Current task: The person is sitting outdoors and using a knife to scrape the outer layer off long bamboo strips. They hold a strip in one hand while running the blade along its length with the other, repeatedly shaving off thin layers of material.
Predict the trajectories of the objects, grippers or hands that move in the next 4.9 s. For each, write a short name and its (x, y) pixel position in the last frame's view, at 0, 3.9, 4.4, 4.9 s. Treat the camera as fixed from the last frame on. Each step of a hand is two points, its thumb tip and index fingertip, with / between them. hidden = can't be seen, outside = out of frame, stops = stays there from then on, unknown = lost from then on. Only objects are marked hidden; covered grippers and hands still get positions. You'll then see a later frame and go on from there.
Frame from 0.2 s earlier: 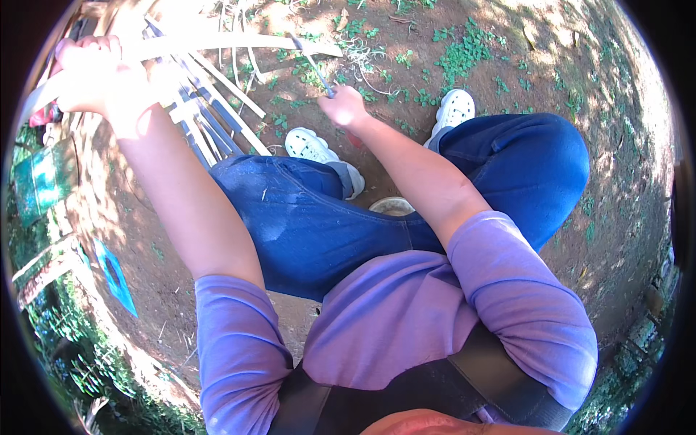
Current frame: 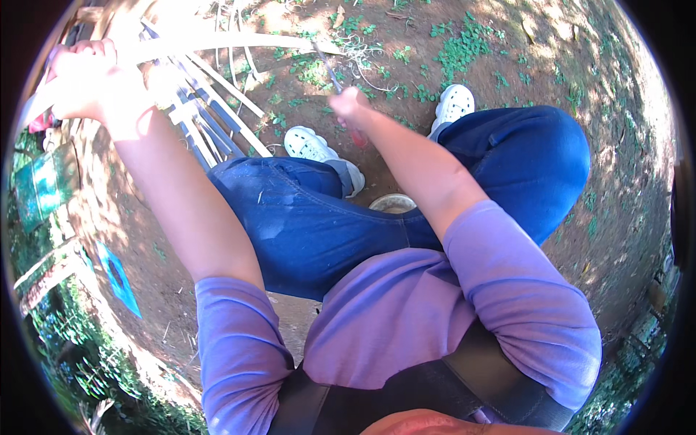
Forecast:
right hand: (331, 94)/(335, 105) (316, 85)/(324, 96) (315, 87)/(325, 100) (331, 102)/(335, 111)

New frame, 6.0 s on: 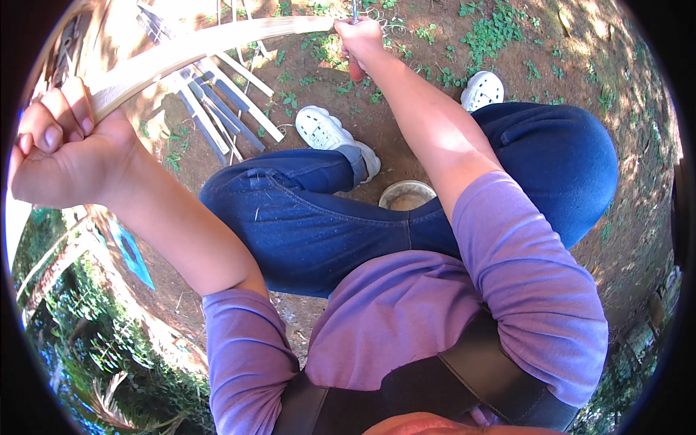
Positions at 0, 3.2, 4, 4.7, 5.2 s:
long pale bamboo strip: (163, 60) (170, 21) (170, 25) (173, 28) (170, 23)
red-handled knife: (355, 18) (378, 81) (365, 61) (350, 56) (359, 58)
right hand: (335, 24)/(342, 29) (369, 90)/(372, 101) (355, 72)/(358, 84) (341, 71)/(346, 80) (347, 72)/(351, 84)

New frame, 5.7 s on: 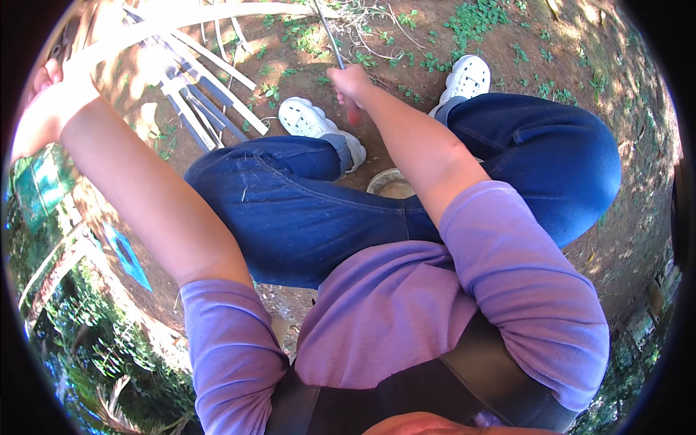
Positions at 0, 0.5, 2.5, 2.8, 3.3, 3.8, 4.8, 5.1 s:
long pale bamboo strip: (150, 26) (145, 39) (117, 95) (126, 67) (135, 51) (139, 49) (150, 38) (151, 39)
red-handled knife: (339, 61) (349, 44) (299, 50) (308, 48) (350, 53) (335, 46) (351, 52) (339, 45)
right hand: (332, 73)/(338, 82) (335, 58)/(338, 67) (305, 66)/(313, 73) (304, 61)/(314, 72) (343, 66)/(346, 76) (328, 58)/(332, 70) (342, 63)/(347, 72) (332, 58)/(338, 69)

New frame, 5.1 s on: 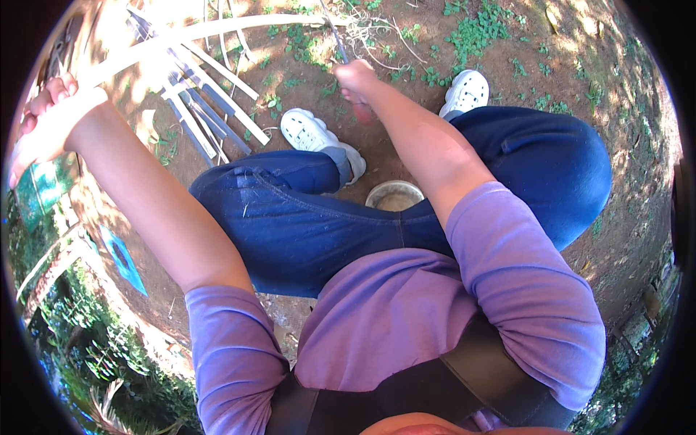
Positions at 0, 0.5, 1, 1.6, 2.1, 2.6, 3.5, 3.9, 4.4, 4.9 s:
long pale bamboo strip: (158, 42) (155, 41) (154, 44) (150, 51) (149, 50) (124, 80) outside hidden (94, 54) (159, 254)
red-handled knife: (344, 57) (349, 59) (344, 65) (353, 60) (358, 60) (372, 59) hidden hidden hidden (372, 54)
right hand: (336, 70)/(342, 81) (340, 72)/(344, 81) (335, 78)/(340, 87) (344, 72)/(346, 82) (347, 72)/(348, 79) (360, 71)/(366, 79) unknown

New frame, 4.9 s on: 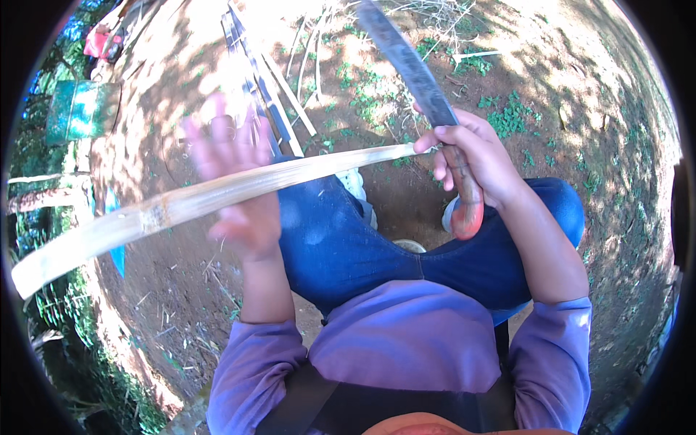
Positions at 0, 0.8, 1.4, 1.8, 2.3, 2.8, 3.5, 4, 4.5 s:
long pale bamboo strip: (223, 191) (313, 226) (326, 224) (330, 223) (323, 218) (315, 221) (302, 216) (303, 211) (288, 182)
red-handled knife: (437, 111) (396, 178) (367, 209) (367, 199) (395, 172) (391, 174) (401, 147) (419, 129) (453, 146)
left hand: (200, 231)/(195, 117) (235, 345)/(263, 303) (240, 351)/(274, 312) (246, 358)/(278, 316) (228, 348)/(266, 311) (221, 340)/(259, 306) (200, 312)/(241, 283) (197, 309)/(233, 276) (164, 256)/(207, 229)
right hand: (444, 128)/(424, 122) (409, 200)/(392, 175) (376, 238)/(393, 229) (375, 222)/(391, 222) (399, 196)/(409, 196) (398, 194)/(413, 193) (410, 174)/(418, 176) (426, 155)/(428, 157) (450, 167)/(456, 177)

